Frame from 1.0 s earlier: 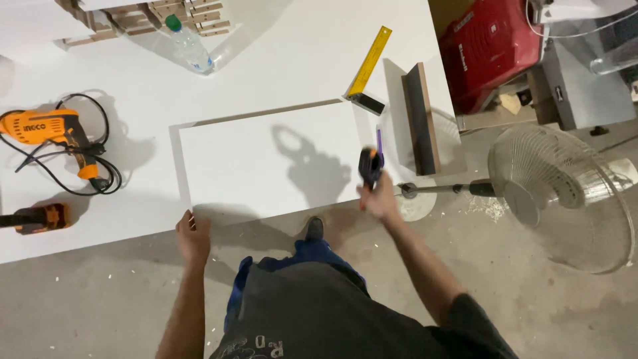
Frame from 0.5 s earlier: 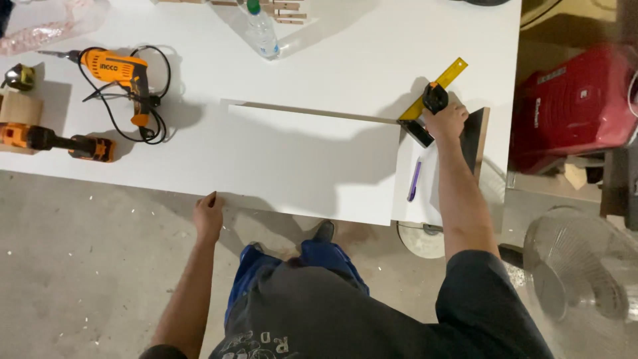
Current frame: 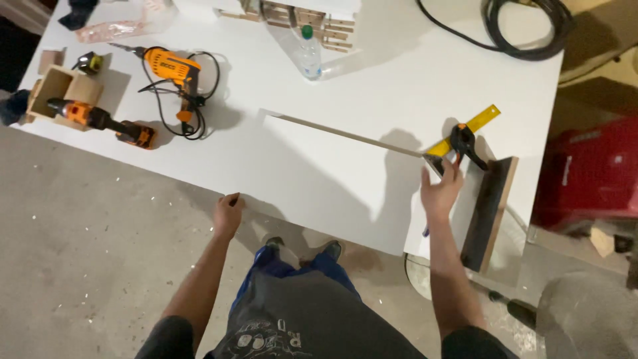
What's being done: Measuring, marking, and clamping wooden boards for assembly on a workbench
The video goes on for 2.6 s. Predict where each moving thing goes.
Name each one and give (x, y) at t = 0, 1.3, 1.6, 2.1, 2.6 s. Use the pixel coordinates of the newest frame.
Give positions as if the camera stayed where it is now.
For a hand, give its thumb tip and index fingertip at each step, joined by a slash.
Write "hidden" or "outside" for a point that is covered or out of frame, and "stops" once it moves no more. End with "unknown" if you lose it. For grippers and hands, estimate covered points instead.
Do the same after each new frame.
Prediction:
left hand: (243, 201)/(238, 196) outside outside outside outside
right hand: (423, 169)/(441, 161) (302, 174)/(300, 189) (303, 174)/(300, 188) (302, 175)/(300, 190) (301, 169)/(300, 181)

